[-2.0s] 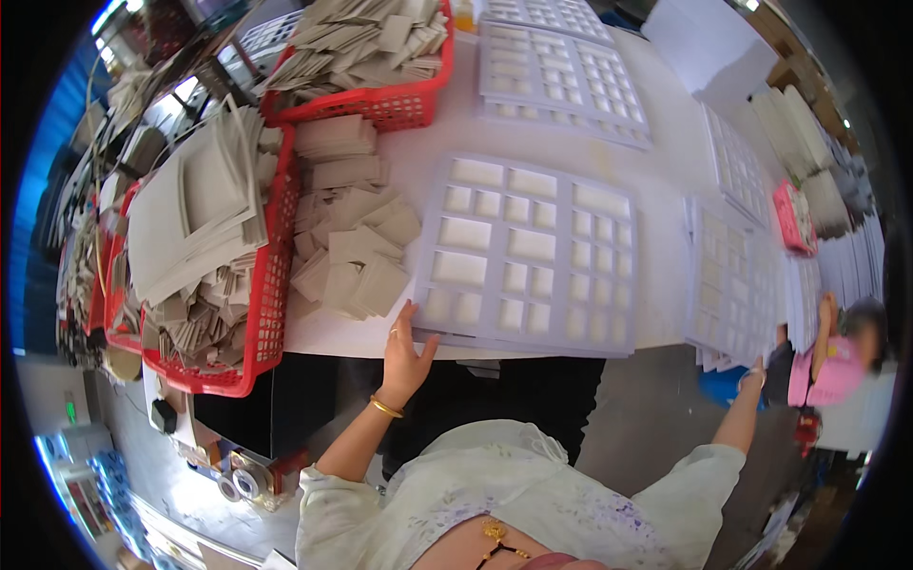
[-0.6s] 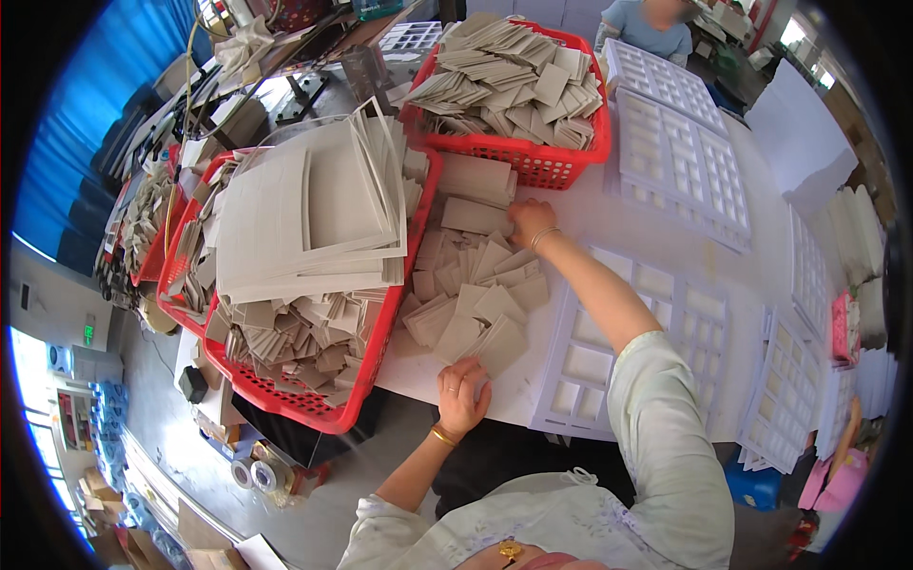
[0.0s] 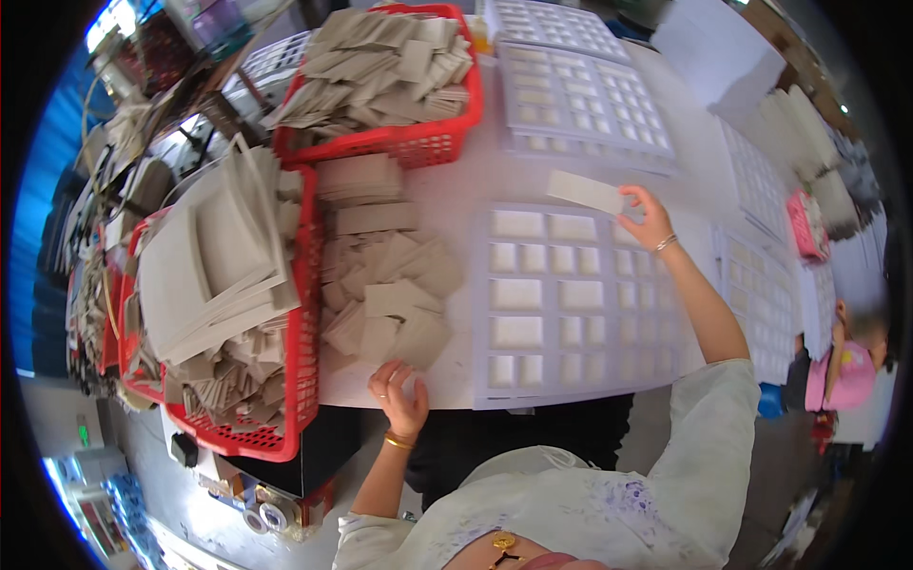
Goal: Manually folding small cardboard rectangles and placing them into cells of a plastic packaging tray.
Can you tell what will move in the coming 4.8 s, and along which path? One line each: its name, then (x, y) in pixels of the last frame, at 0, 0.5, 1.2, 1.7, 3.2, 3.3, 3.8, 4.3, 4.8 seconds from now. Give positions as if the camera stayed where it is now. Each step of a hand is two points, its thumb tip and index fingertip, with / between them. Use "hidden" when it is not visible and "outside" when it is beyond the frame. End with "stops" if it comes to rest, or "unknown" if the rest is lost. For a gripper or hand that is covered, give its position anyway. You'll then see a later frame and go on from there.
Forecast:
long cardboard strip: (586, 192) (633, 237) (626, 236) (645, 232) stops
cardboard rectangle: hidden hidden hidden hidden hidden hidden (380, 83) (502, 224) (503, 230)
cardboard rectangle: hidden hidden hidden hidden hidden hidden (458, 78) (577, 197) (560, 231)
left hand: (417, 380)/(409, 367) (476, 365)/(472, 343) (472, 367)/(470, 343) (402, 140)/(399, 132) (405, 108)/(403, 112) (402, 103)/(399, 107) (363, 92)/(357, 90) (476, 223)/(475, 203) (483, 229)/(478, 215)
right hand: (620, 218)/(621, 193) (660, 252)/(652, 235) (654, 255)/(642, 253) (545, 134)/(540, 133) (458, 103)/(453, 107) (454, 103)/(454, 107) (479, 71)/(483, 67) (598, 201)/(599, 184) (576, 232)/(577, 217)

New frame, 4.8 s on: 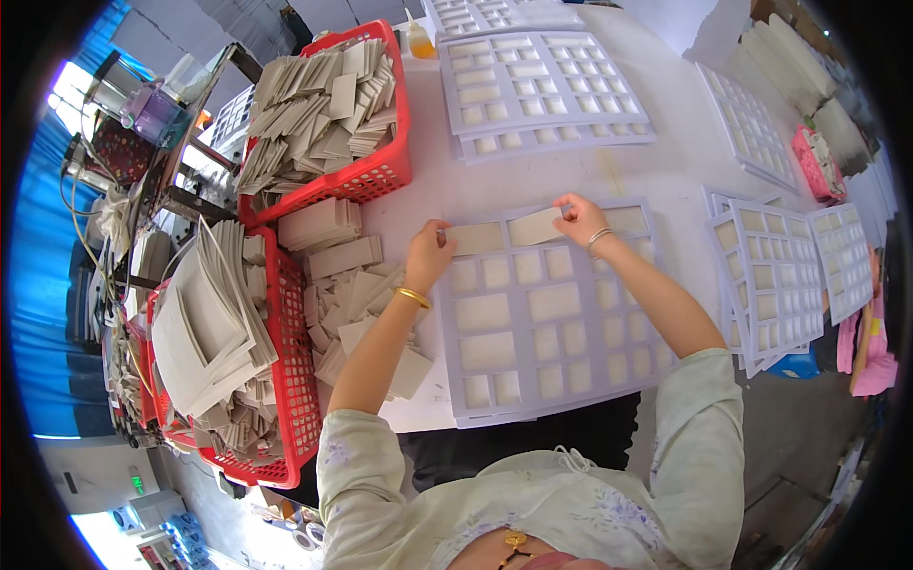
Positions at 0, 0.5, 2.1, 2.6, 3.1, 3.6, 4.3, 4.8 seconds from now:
small stack of cardboard squares: hidden hidden hidden hidden (267, 414) (265, 417) (323, 407) (427, 300)
left hand: (453, 242)/(446, 228) (461, 249)/(461, 239) (214, 419)/(200, 420) (235, 412)/(216, 401) (271, 428)/(249, 406) (271, 427)/(259, 417) (321, 425)/(307, 381) (422, 303)/(422, 279)
right hand: (553, 224)/(553, 208) (555, 231)/(552, 222) (282, 387)/(283, 387) (265, 408)/(258, 403) (284, 408)/(271, 393) (273, 411)/(263, 404) (335, 397)/(324, 391) (501, 260)/(498, 250)

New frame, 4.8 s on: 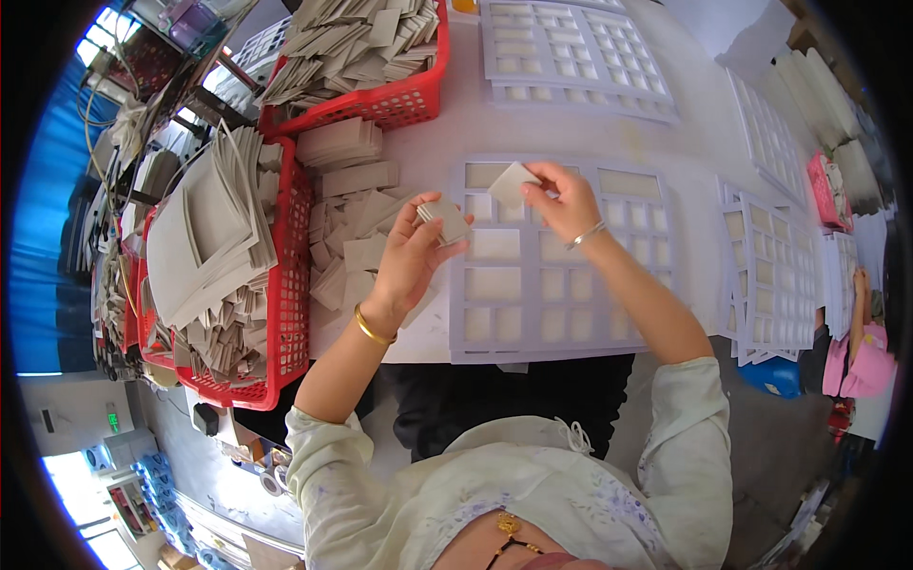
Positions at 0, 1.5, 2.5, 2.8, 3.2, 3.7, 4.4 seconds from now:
small stack of cardboard squares: (444, 219) (460, 222) (497, 241) (533, 208) (561, 206) (560, 210) (514, 288)
small cardboard square: (512, 184) (511, 210) stops
small cardboard square: hidden hidden hidden (479, 228) (477, 211) stops
small cardboard square: hidden hidden hidden hidden (412, 379) (412, 379) (435, 391)
left hand: (439, 221)/(441, 198) (445, 220)/(458, 203) (483, 227)/(494, 219) (473, 220)/(475, 214) (471, 200)/(470, 198) (457, 226)/(455, 212) (441, 397)/(442, 373)
right hand: (521, 193)/(519, 183) (511, 228)/(511, 226) (508, 240)/(511, 224) (543, 208)/(545, 197) (572, 199)/(574, 194) (573, 206)/(576, 200) (529, 278)/(526, 265)

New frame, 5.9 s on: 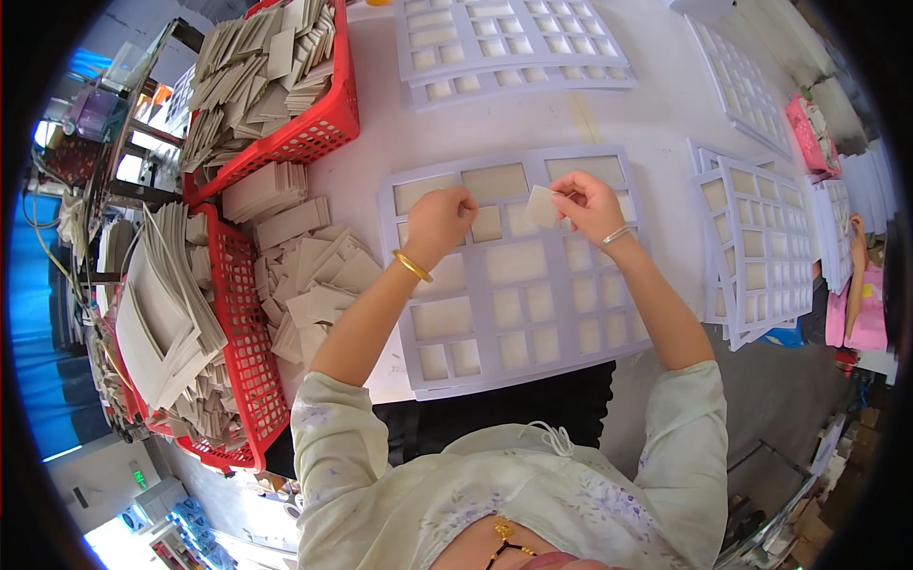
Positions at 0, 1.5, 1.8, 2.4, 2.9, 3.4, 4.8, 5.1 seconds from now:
small stack of cardboard squares: (544, 207) (522, 216) stops
cardboard rectangle: hidden hidden hidden (414, 309) (448, 270) (441, 272) stops
left hand: (471, 212)/(469, 211) (413, 265)/(421, 242) (470, 288)/(438, 227) (473, 339)/(447, 278) (433, 323)/(421, 295) (430, 327)/(420, 306) (436, 376)/(417, 355) (407, 379)/(391, 364)
right hand: (554, 197)/(553, 192) (537, 229)/(519, 220) (491, 262)/(486, 247) (451, 298)/(450, 285) (470, 262)/(474, 245) (467, 279)/(467, 277) (474, 293)/(475, 290) (475, 303)/(475, 303)

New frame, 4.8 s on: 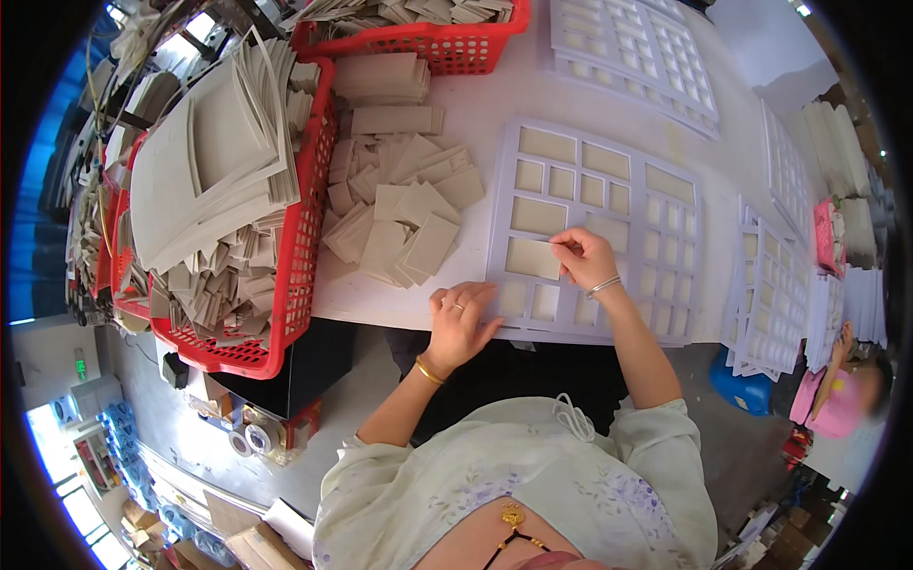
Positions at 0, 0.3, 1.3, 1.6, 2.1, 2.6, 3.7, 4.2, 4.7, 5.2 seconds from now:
small cardboard square: hidden hidden hidden hidden hidden (477, 301) (499, 287) (505, 293) stops
small cardboard square: hidden hidden hidden hidden (357, 145) (489, 298) (549, 301) (537, 300) stops
left hand: (494, 318)/(490, 288) (467, 312)/(463, 289) (411, 272)/(403, 259) (415, 272)/(410, 260) (417, 273)/(414, 262) (475, 302)/(462, 289) (487, 290)/(495, 267) (497, 302)/(498, 278) (502, 305)/(498, 293) (494, 309)/(499, 300)
right hand: (554, 249)/(555, 246) (552, 258)/(553, 258) (352, 170)/(351, 150) (356, 168)/(365, 151) (372, 143)/(366, 136) (497, 309)/(499, 306) (568, 296)/(563, 284) (544, 292)/(543, 285) (547, 296)/(551, 292) (552, 322)/(546, 311)

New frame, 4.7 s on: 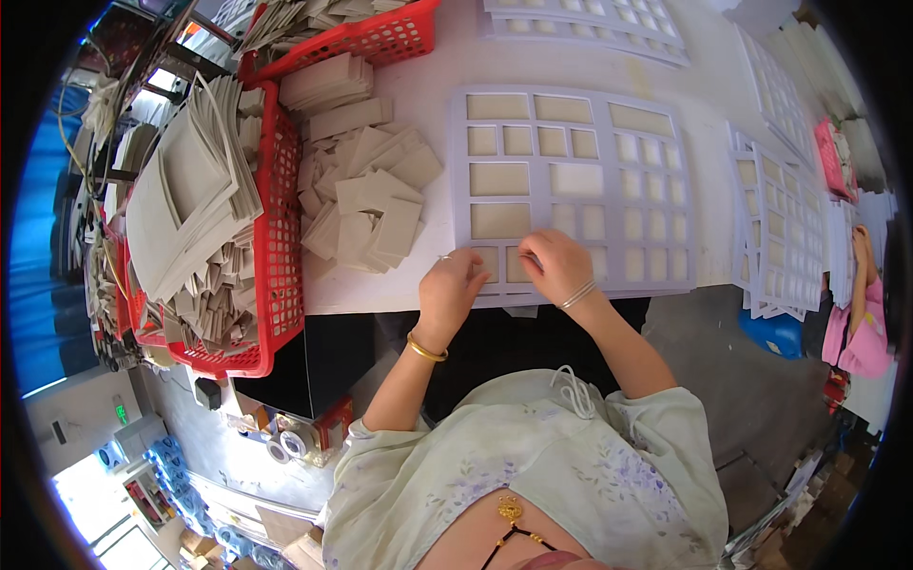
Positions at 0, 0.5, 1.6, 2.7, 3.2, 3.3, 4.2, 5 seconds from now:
lavender compartment tray: (575, 191) (575, 191) (584, 198) (767, 228) (792, 231) stops
long cardboard strip: (641, 120) (641, 120) (639, 119) (785, 182) hidden hidden hidden hidden
cardboard rectangle: (498, 107) (498, 107) (494, 106) (738, 169) hidden hidden hidden hidden
cardboard rectangle: (564, 110) (564, 110) (559, 109) (763, 175) hidden hidden hidden hidden
cardboard rectangle: (499, 178) (499, 178) (491, 176) (745, 227) hidden hidden hidden hidden
cardboard rectangle: (501, 219) (501, 219) (491, 217) (748, 257) hidden hidden hidden hidden
cardboard rectangle: hidden hidden hidden outside outside outside outside (701, 85)
left hand: (482, 274)/(475, 263) (473, 280)/(474, 270) (464, 294)/(443, 253) (467, 292)/(457, 260) (467, 280)/(461, 253) (470, 280)/(464, 252) (476, 285)/(476, 267) (442, 275)/(455, 261)
right hand: (526, 258)/(529, 253) (536, 285)/(526, 273) (696, 274)/(696, 269) (802, 261)/(809, 269) (594, 15)/(593, 10) outside outside (709, 99)/(712, 101)

